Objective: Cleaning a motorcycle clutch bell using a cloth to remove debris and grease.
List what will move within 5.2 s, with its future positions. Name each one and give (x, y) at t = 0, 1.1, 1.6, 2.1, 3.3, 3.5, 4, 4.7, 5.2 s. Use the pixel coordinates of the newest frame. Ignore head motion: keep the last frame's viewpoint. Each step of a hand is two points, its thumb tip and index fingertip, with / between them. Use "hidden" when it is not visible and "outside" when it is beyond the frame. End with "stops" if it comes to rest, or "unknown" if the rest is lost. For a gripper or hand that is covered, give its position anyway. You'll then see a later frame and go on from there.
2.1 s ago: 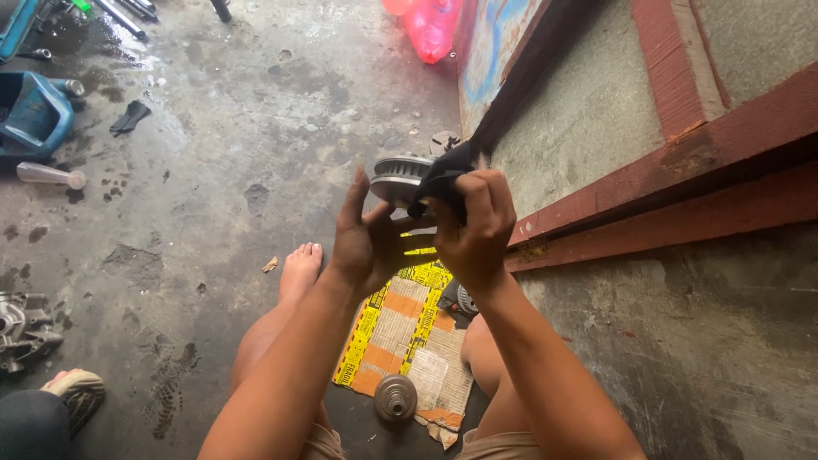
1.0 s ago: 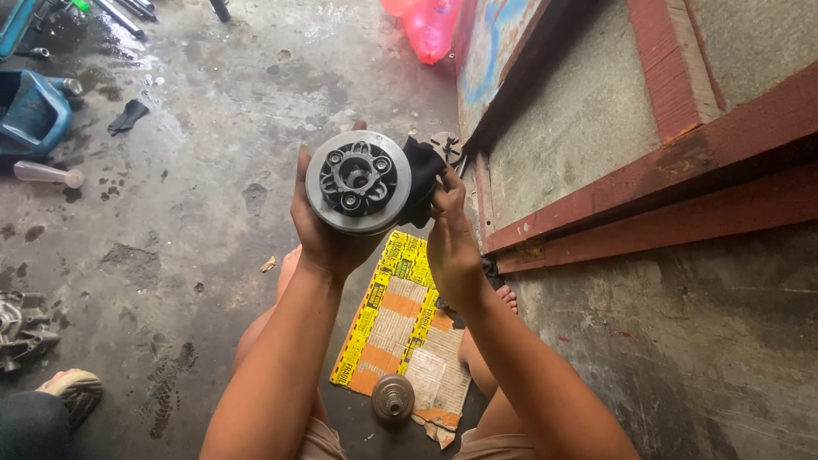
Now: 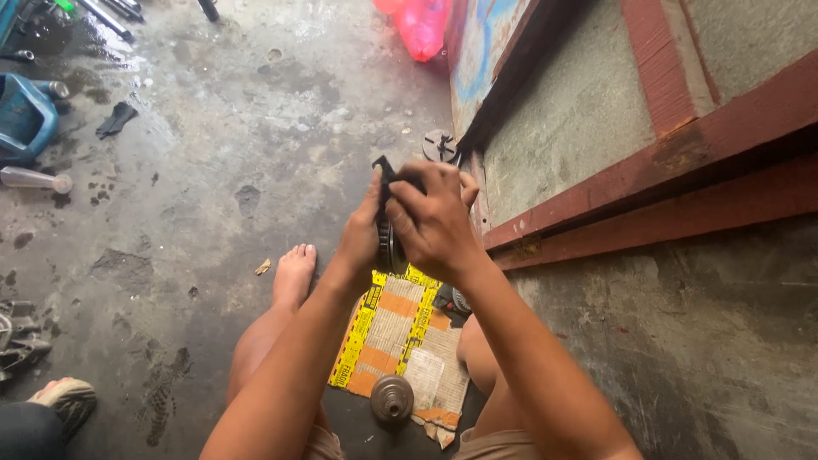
round silver metal clutch hub: (389, 236) (341, 188) (367, 186) (367, 192) (403, 238) (403, 243) (383, 210) (343, 188) (375, 200)
black cleaning cloth: (386, 181) (381, 189) (344, 204) (409, 201) (406, 189) (400, 183) (361, 200) (369, 206) (432, 176)
left hand: (378, 176)/(413, 197) (286, 166)/(338, 163) (288, 174)/(340, 161) (316, 169)/(371, 160) (400, 185)/(422, 195) (385, 186)/(421, 205) (344, 166)/(391, 191) (282, 171)/(332, 154) (318, 169)/(370, 162)
right hand: (386, 204)/(389, 196) (387, 226)/(388, 201) (349, 250)/(344, 207) (425, 206)/(410, 216) (419, 194)/(401, 201) (406, 195)/(398, 199) (375, 227)/(374, 221) (387, 228)/(381, 224) (444, 186)/(426, 195)

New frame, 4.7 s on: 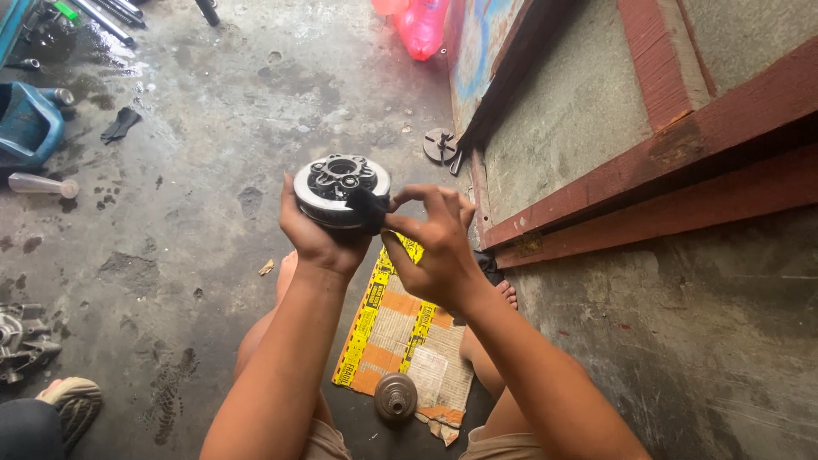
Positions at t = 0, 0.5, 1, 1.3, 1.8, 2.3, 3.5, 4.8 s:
round silver metal clutch hub: (341, 192) (373, 204) (404, 226) (385, 208) (359, 193) (348, 192) (368, 189) (409, 215)
black cleaning cloth: (367, 210) (429, 178) (421, 165) (455, 165) (430, 183) (373, 205) (416, 198) (451, 206)
left hand: (279, 176)/(329, 158) (315, 174)/(367, 166) (358, 189)/(403, 189) (335, 177)/(383, 171) (304, 171)/(354, 163) (298, 182)/(340, 166) (315, 167)/(367, 153) (376, 177)/(414, 179)
right hand: (385, 231)/(379, 227) (441, 188)/(424, 197) (421, 176)/(405, 177) (475, 150)/(455, 170) (420, 185)/(418, 191) (376, 246)/(368, 210) (426, 217)/(409, 201) (460, 174)/(431, 174)

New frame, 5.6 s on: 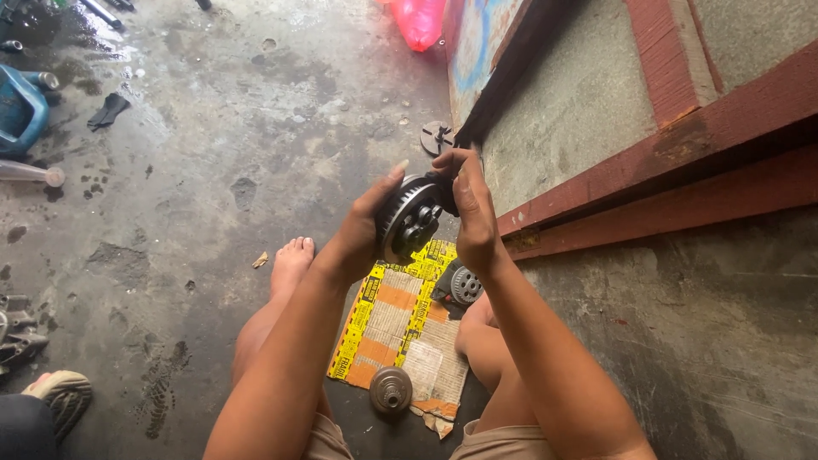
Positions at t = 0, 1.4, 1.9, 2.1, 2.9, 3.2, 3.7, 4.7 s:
round silver metal clutch hub: (408, 220) (360, 182) (404, 210) (419, 231) (373, 199) (351, 187) (386, 189) (392, 237)
black cleaning cloth: (444, 189) (419, 174) (439, 171) (431, 158) (359, 177) (361, 185) (435, 181) (395, 202)
left hand: (397, 167)/(427, 199) (306, 157)/(359, 147) (373, 168)/(410, 170) (406, 183)/(435, 183) (333, 166)/(362, 177) (297, 168)/(343, 156) (334, 160)/(386, 153) (375, 163)/(409, 192)
right hand: (462, 177)/(432, 165) (415, 199)/(408, 176) (485, 157)/(452, 153) (473, 173)/(431, 159) (342, 258)/(342, 212) (382, 230)/(384, 192) (471, 171)/(463, 163) (383, 221)/(387, 181)

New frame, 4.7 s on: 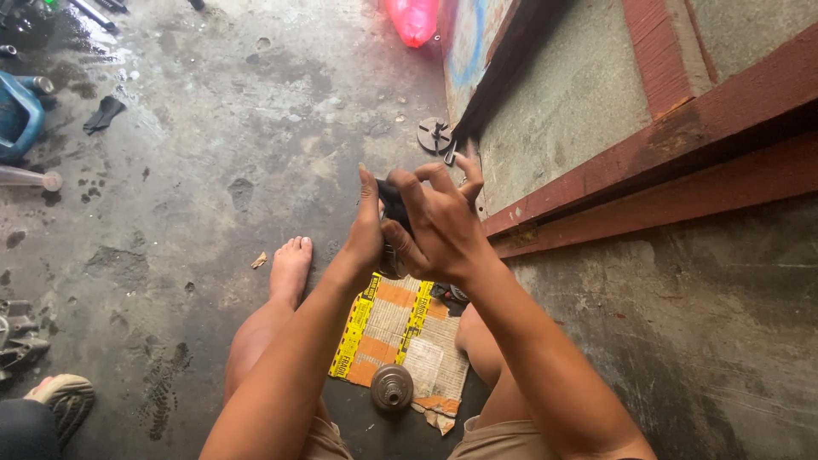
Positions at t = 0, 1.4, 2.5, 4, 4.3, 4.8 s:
round silver metal clutch hub: (390, 236) (394, 207) (415, 207) (345, 181) (361, 180) (389, 190)
black cleaning cloth: (391, 201) (402, 154) (438, 219) (393, 185) (355, 197) (426, 151)
left hand: (370, 162)/(406, 191) (362, 165)/(401, 158) (399, 177)/(425, 182) (290, 153)/(340, 152) (328, 154)/(366, 163) (340, 150)/(380, 149)
right hand: (380, 221)/(383, 180) (437, 163)/(412, 161) (424, 210)/(424, 211) (397, 204)/(402, 211) (361, 222)/(359, 219) (438, 160)/(428, 167)

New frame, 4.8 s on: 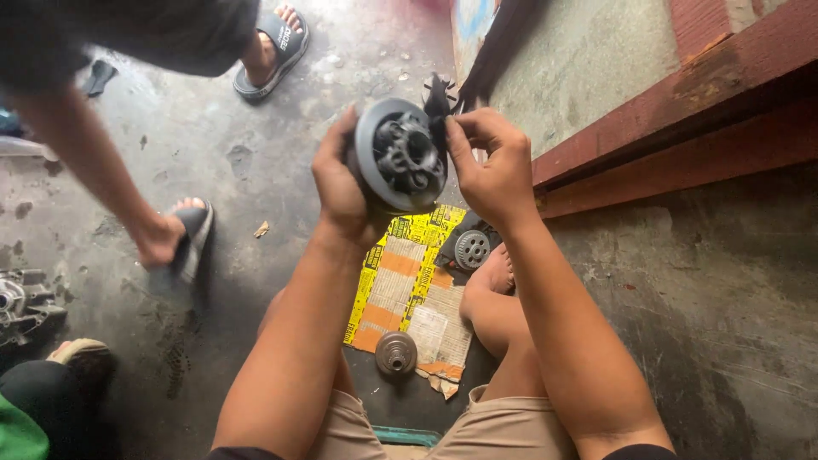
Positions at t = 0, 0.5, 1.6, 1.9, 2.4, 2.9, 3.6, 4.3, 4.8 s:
black cleaning cloth: (438, 112) (388, 157) (447, 125) (427, 126) (434, 166) (516, 122) (420, 151) (437, 168) (485, 121)
left hand: (345, 112)/(389, 111) (354, 119)/(396, 117) (360, 118)/(407, 91) (344, 117)/(386, 87) (371, 125)/(412, 94) (357, 114)/(407, 94) (354, 113)/(385, 84) (376, 127)/(405, 93) (352, 112)/(399, 92)
right hand: (452, 122)/(441, 131) (385, 173)/(394, 167) (448, 149)/(453, 150) (411, 176)/(412, 155) (442, 162)/(433, 163) (563, 110)/(545, 108) (419, 192)/(414, 145) (442, 184)/(445, 145) (498, 135)/(515, 104)

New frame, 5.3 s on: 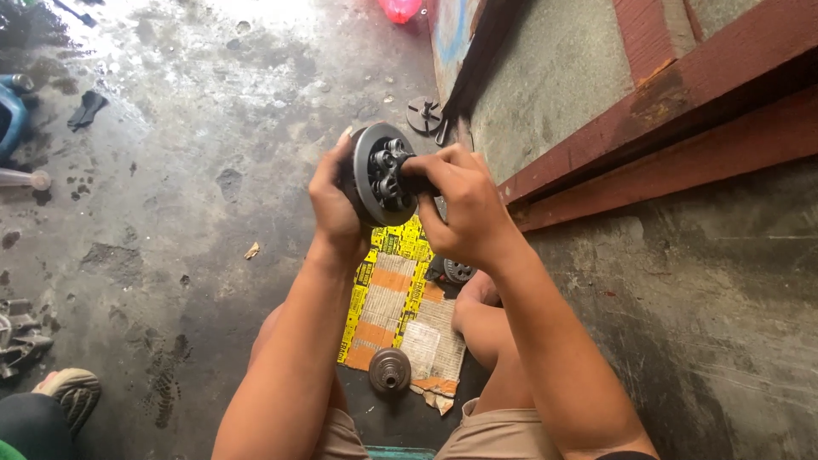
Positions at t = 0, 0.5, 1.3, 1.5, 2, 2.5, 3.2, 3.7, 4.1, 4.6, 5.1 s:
black cleaning cloth: (413, 180) (417, 195) (459, 146) (438, 145) (403, 147) (399, 163) (449, 165) (455, 170) (458, 157) (456, 167) (462, 150)
left hand: (339, 140)/(373, 129) (349, 145)/(378, 139) (338, 143)/(368, 137) (341, 139)/(374, 134) (334, 135)/(367, 133) (333, 136)/(366, 123) (341, 136)/(373, 135) (349, 136)/(376, 138) (350, 136)/(377, 131) (355, 139)/(378, 130) (357, 141)/(378, 131)
right hand: (426, 192)/(399, 172) (411, 208)/(409, 170) (452, 150)/(480, 127) (431, 158)/(450, 149) (409, 171)/(404, 180) (403, 191)/(403, 154) (469, 141)/(492, 121) (433, 166)/(461, 136) (444, 149)/(478, 119) (455, 154)/(481, 120) (482, 130)/(463, 143)

